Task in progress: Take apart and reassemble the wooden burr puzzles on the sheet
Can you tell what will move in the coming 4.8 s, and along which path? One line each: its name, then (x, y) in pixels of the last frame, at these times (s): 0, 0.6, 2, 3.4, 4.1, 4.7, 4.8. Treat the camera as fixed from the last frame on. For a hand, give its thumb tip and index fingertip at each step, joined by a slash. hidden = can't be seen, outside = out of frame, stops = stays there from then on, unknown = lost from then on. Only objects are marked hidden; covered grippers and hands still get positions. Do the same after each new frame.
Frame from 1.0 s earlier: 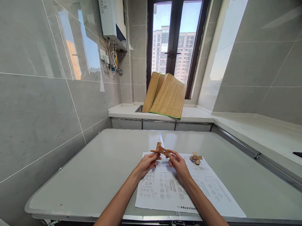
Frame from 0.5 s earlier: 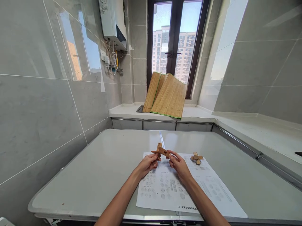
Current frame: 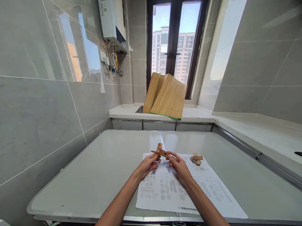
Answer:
dark wooden burr puzzle: (160, 152) (161, 156) (187, 153) (186, 156) stops
left hand: (159, 155)/(161, 158) (163, 160)/(161, 165) (161, 157)/(158, 162) (158, 155)/(156, 159) (161, 158)/(160, 161) (167, 163)/(165, 167) (167, 163)/(165, 167)
right hand: (169, 156)/(167, 153) (168, 159)/(166, 156) (178, 155)/(183, 156) (167, 164)/(165, 165) (167, 164)/(165, 166) (195, 156)/(195, 155) (195, 158)/(195, 156)

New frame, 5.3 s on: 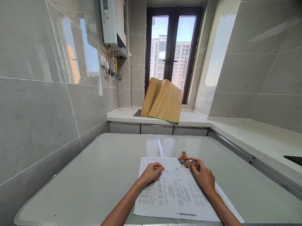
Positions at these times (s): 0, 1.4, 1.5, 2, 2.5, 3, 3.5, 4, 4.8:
light wooden burr puzzle: (196, 164) (157, 162) (156, 162) (158, 163) (159, 162) (162, 162) (152, 155) (156, 161) (161, 164)
left hand: (165, 168)/(163, 171) (161, 164)/(161, 161) (162, 166)/(161, 160) (165, 168)/(162, 160) (164, 168)/(164, 162) (160, 160)/(164, 163) (149, 153)/(154, 156) (157, 159)/(160, 162) (161, 165)/(159, 162)
right hand: (193, 164)/(194, 162) (160, 168)/(158, 170) (159, 169)/(158, 171) (160, 168)/(157, 167) (160, 169)/(161, 162) (162, 166)/(158, 163) (161, 168)/(160, 163) (162, 167)/(162, 163) (165, 164)/(166, 161)

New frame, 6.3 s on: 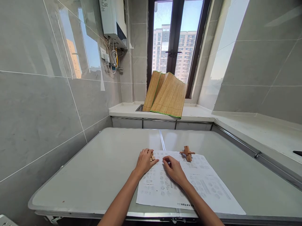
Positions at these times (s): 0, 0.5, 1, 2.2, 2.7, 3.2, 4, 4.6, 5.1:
dark wooden burr puzzle: (187, 153) (187, 153) (187, 153) (169, 154) (164, 158) (163, 160) (163, 159) (166, 153) (163, 156)
light wooden burr puzzle: (152, 156) (148, 156) (143, 156) stops
left hand: (159, 161)/(155, 153) (159, 157)/(157, 149) (162, 163)/(164, 165) (168, 163)/(161, 152) (170, 167)/(163, 151) (169, 169)/(162, 155) (170, 169)/(162, 152) (168, 162)/(165, 150) (169, 166)/(160, 146)
right hand: (164, 160)/(163, 161) (166, 159)/(164, 161) (176, 153)/(177, 151) (174, 150)/(173, 156) (168, 154)/(166, 156) (166, 157)/(163, 158) (167, 155)/(163, 157) (170, 155)/(168, 156) (167, 159)/(165, 160)

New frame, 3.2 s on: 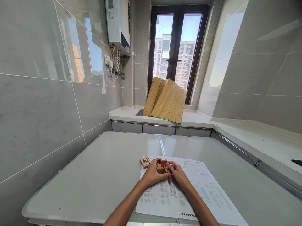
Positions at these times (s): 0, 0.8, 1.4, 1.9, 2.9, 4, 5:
dark wooden burr puzzle: (163, 166) (164, 165) (167, 159) (164, 162) (161, 162) stops
left hand: (170, 175)/(163, 161) (170, 175)/(162, 158) (169, 168)/(165, 155) (170, 173)/(161, 152) (169, 172)/(161, 156) (169, 172)/(161, 154) (167, 170)/(157, 152)
right hand: (167, 163)/(164, 164) (168, 161)/(164, 163) (171, 161)/(169, 162) (168, 165)/(166, 166) (168, 162)/(166, 162) (167, 164)/(165, 162) (169, 163)/(174, 156)

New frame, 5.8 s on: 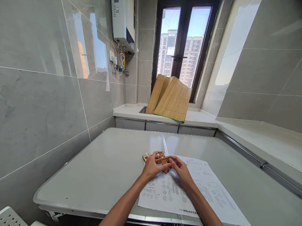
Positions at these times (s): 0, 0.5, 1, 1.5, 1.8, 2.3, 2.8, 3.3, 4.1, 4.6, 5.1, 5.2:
dark wooden burr puzzle: (163, 160) (165, 159) (167, 160) (178, 164) (175, 169) (172, 168) (166, 166) (163, 165) (160, 163) stops
light wooden burr puzzle: (146, 157) (146, 157) (146, 157) (146, 157) (146, 157) (146, 157) hidden hidden hidden (145, 163) stops
dark notched wooden slat: hidden (168, 167) (168, 167) (168, 167) (168, 167) (168, 167) (162, 164) (158, 163) (156, 161) stops
dark notched wooden slat: hidden (164, 152) (163, 154) (161, 156) (162, 164) (162, 168) (156, 166) (153, 165) (151, 161) stops
left hand: (169, 165)/(162, 153) (169, 162)/(168, 156) (169, 164)/(168, 156) (164, 159)/(165, 161) (163, 164)/(166, 164) (159, 159)/(161, 158) (154, 160)/(155, 159) (155, 172)/(154, 158) (155, 170)/(153, 157) (146, 154)/(145, 151) (149, 162)/(146, 155) (150, 166)/(147, 155)
right hand: (171, 159)/(167, 158) (173, 158)/(170, 158) (175, 157)/(171, 158) (178, 156)/(176, 157) (178, 161)/(177, 163) (174, 163)/(173, 161) (166, 168)/(164, 162) (163, 173)/(161, 163) (165, 173)/(161, 161) (166, 169)/(164, 159) (170, 164)/(167, 165) (171, 168)/(167, 168)

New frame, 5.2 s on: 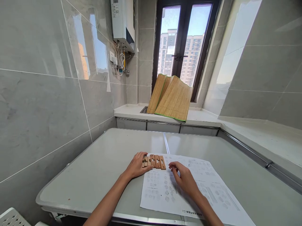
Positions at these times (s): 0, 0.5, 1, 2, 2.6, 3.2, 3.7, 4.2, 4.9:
light wooden burr puzzle: (146, 161) (148, 161) (148, 160) (169, 181) (166, 173) (168, 166) (160, 163) (160, 161) (160, 158)
light notched wooden block: hidden hidden hidden (173, 183) (178, 181) (178, 175) (170, 166) (167, 156) (173, 156)
left hand: (151, 166)/(148, 155) (152, 168)/(150, 156) (153, 167)/(149, 156) (167, 196)/(167, 174) (171, 190)/(168, 168) (171, 184)/(167, 164) (167, 173)/(162, 158) (163, 166)/(159, 158) (158, 159)/(161, 159)
right hand: (173, 168)/(169, 168) (193, 183)/(190, 184) (192, 185)/(189, 187) (184, 186)/(182, 185) (176, 187)/(178, 190) (183, 181)/(180, 175) (168, 166)/(163, 162) (168, 163)/(163, 159) (172, 163)/(170, 159)

